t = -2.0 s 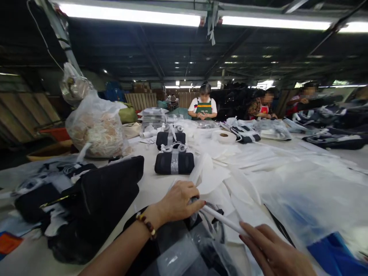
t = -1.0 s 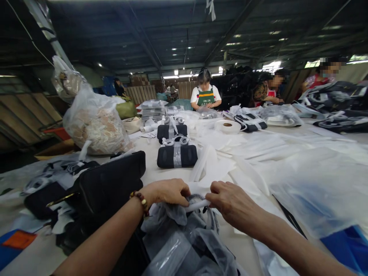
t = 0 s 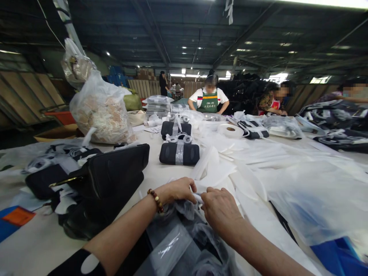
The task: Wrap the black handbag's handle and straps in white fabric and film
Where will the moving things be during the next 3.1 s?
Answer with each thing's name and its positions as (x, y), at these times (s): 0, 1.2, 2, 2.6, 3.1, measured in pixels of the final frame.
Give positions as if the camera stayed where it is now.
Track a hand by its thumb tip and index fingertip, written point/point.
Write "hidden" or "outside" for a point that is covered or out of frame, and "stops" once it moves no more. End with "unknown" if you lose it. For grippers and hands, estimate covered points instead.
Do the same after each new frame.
black handbag with film-wrapped straps: (175, 244) (176, 246) (177, 240) (181, 239) outside
white fabric handle wrap: (198, 198) (201, 203) (204, 200) (207, 201) (244, 226)
left hand: (195, 203)/(195, 196) (197, 203)/(192, 201) (198, 202)/(192, 201) (197, 204)/(194, 202) (230, 212)/(229, 215)
right hand: (207, 203)/(203, 206) (222, 224)/(206, 225) (208, 222)/(215, 228) (215, 229)/(217, 230) (254, 274)/(240, 264)

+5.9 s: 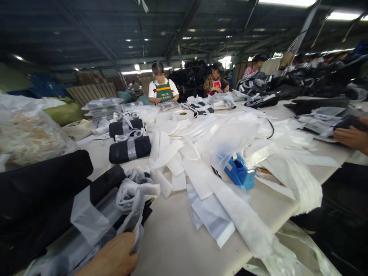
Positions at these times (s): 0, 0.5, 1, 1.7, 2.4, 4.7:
black handbag with film-wrapped straps: hidden hidden (86, 243) (75, 251) (74, 250) (80, 244)

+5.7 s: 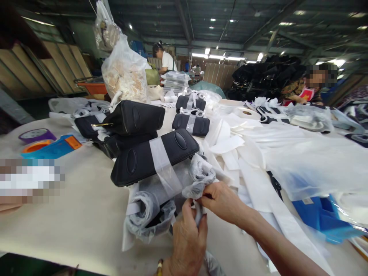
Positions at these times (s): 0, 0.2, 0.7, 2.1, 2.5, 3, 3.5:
left hand: (200, 214)/(193, 199) (201, 213)/(193, 199) (199, 212)/(198, 202) (204, 205)/(200, 201) (206, 207)/(203, 203) (206, 211)/(205, 206) (205, 209)/(196, 201)
right hand: (200, 198)/(201, 208) (199, 198)/(200, 206) (206, 198)/(207, 206) (205, 204)/(202, 195) (198, 205)/(198, 193) (196, 200)/(198, 193) (195, 202)/(200, 197)

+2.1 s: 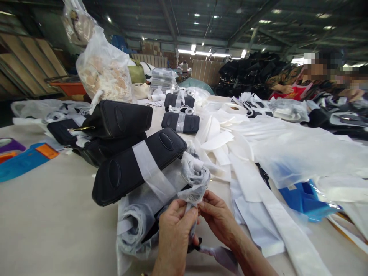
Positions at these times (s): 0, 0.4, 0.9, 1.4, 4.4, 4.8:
black handbag with film-wrapped straps: (151, 186) (152, 186) (151, 185) (151, 188) (158, 186) (156, 185)
right hand: (198, 204)/(195, 195) (191, 206)/(191, 193) (189, 202)/(190, 193) (188, 203)/(193, 197) (196, 204)/(192, 193) (197, 204)/(192, 196)

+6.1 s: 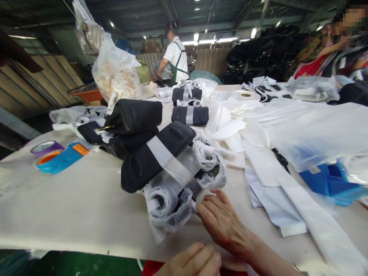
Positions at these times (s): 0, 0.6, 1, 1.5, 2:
white fabric handle wrap: (198, 199) (205, 194) (208, 194) (212, 205) (216, 200)
left hand: (202, 260)/(211, 248) (188, 210)/(199, 197) (186, 210)/(199, 198) (187, 209)/(198, 198) (189, 212)/(201, 201)
right hand: (205, 214)/(198, 217) (207, 211)/(200, 214) (213, 211)/(201, 204) (203, 218)/(198, 210) (207, 201)/(207, 198)

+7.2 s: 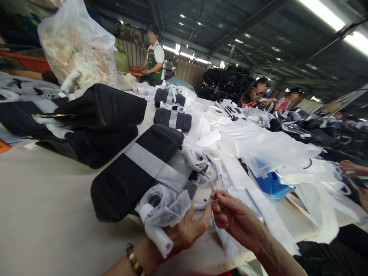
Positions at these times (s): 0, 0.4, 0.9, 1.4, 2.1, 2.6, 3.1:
white fabric handle wrap: (202, 205) (206, 203) (207, 202) (200, 205) (201, 203) (209, 198) (209, 200)
piece of clear tape: (210, 199) (214, 200) (212, 203) (206, 198) (206, 200) (205, 206) (202, 209)
left hand: (196, 220)/(212, 208) (197, 220)/(215, 207) (198, 218)/(208, 205) (197, 218)/(209, 206) (196, 216)/(207, 201) (197, 215)/(204, 201) (195, 213)/(199, 200)
right hand: (219, 196)/(213, 198) (218, 199)/(215, 202) (220, 197)/(216, 200) (210, 192)/(207, 195) (211, 197)/(209, 203) (212, 204)/(210, 210) (206, 208)/(205, 217)

